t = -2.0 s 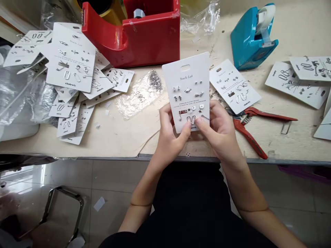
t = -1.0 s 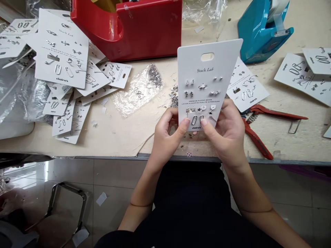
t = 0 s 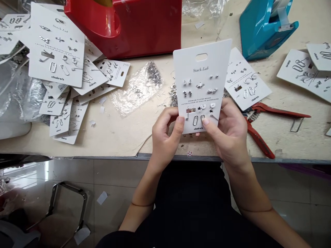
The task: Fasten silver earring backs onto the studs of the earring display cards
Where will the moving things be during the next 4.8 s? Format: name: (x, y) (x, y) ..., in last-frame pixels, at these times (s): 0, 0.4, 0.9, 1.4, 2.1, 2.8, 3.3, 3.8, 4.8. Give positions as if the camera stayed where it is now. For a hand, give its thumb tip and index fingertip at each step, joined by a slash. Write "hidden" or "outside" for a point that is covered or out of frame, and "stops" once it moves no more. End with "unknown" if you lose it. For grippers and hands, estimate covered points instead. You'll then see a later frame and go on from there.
white earring display card: (200, 87) (201, 87) (200, 87) (205, 85) (202, 90) (200, 93) (200, 86) (191, 82) (202, 94)
left hand: (184, 116)/(189, 115) (180, 117)/(183, 112) (180, 116)/(184, 111) (177, 113)/(190, 110) (187, 125)/(188, 123) (185, 126)/(186, 122) (190, 120)/(187, 111) (184, 119)/(180, 109) (194, 125)/(186, 107)
right hand: (201, 119)/(206, 110) (201, 120)/(205, 110) (201, 121)/(205, 110) (203, 120)/(208, 110) (204, 127)/(207, 114) (202, 124)/(203, 113) (202, 120)/(206, 110) (198, 121)/(199, 108) (200, 118)/(203, 108)

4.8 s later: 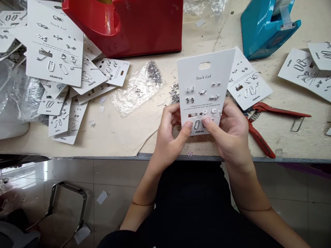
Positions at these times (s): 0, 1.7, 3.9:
white earring display card: (203, 93) (223, 176) (198, 134)
left hand: (196, 125)/(187, 106) (198, 139)/(206, 126) (192, 143)/(190, 135)

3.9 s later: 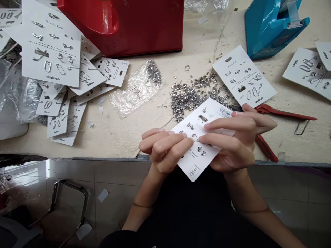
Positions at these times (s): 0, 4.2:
white earring display card: (199, 138) (209, 128)
left hand: (192, 148)/(191, 139) (197, 132)/(195, 137)
right hand: (211, 142)/(201, 140) (204, 137)/(200, 131)

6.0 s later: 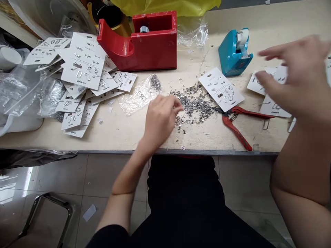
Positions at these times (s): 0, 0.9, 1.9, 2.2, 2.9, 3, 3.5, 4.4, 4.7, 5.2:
white earring display card: (221, 90) (221, 90) (221, 90) (221, 90) (221, 90) (221, 90) (220, 80) (222, 66) stops
left hand: (180, 105)/(179, 108) (182, 89)/(181, 91) (198, 88)/(191, 93) (200, 85)/(191, 91) (183, 72)/(179, 77) (182, 74)/(176, 76) (180, 71)/(170, 77) (173, 80)/(167, 82) (179, 82)/(180, 80) (175, 83)/(177, 81)
right hand: (245, 75)/(239, 61) (195, 86)/(194, 90) (194, 94)/(196, 90) (192, 95)/(193, 91) (200, 93)/(199, 65) (201, 94)/(199, 66) (213, 82)/(202, 70) (224, 71)/(212, 70) (225, 72)/(213, 71) (224, 69)/(210, 71)

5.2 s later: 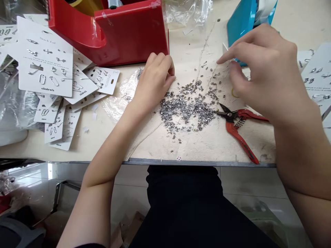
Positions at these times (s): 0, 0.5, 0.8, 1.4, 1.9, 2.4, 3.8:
white earring display card: (228, 54) (227, 53) (227, 54) (228, 52) (229, 56) (217, 72) (217, 75)
left hand: (168, 78)/(170, 77) (167, 73)/(161, 76) (156, 69)/(151, 71) (190, 110)/(192, 112) (187, 110)/(191, 106) (181, 103)/(186, 107) (172, 115)/(171, 108)
right hand: (232, 61)/(213, 63) (233, 63)/(215, 62) (235, 61)/(218, 60) (235, 59)/(214, 59) (236, 63)/(216, 60) (216, 77)/(203, 78) (211, 83)/(203, 76)

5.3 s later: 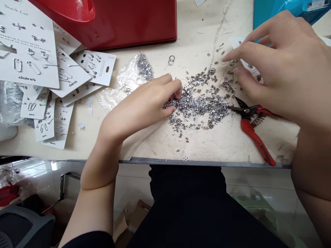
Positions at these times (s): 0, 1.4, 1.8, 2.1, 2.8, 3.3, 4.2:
white earring display card: (248, 62) (261, 55) (259, 56) (259, 57) (263, 51) (266, 48) (267, 47)
tiny silver earring back: hidden hidden hidden hidden (170, 83) (167, 68) (168, 62)
left hand: (169, 106)/(175, 104) (182, 93)/(186, 95) (170, 104)/(165, 108) (170, 105)/(168, 108) (172, 90)/(169, 84) (169, 77)/(167, 70) (169, 70)/(165, 65)
right hand: (238, 66)/(225, 55) (257, 63)/(238, 44) (255, 61)/(237, 44) (253, 62)/(235, 46) (265, 60)/(241, 42) (267, 58)/(244, 39) (267, 59)/(244, 39)

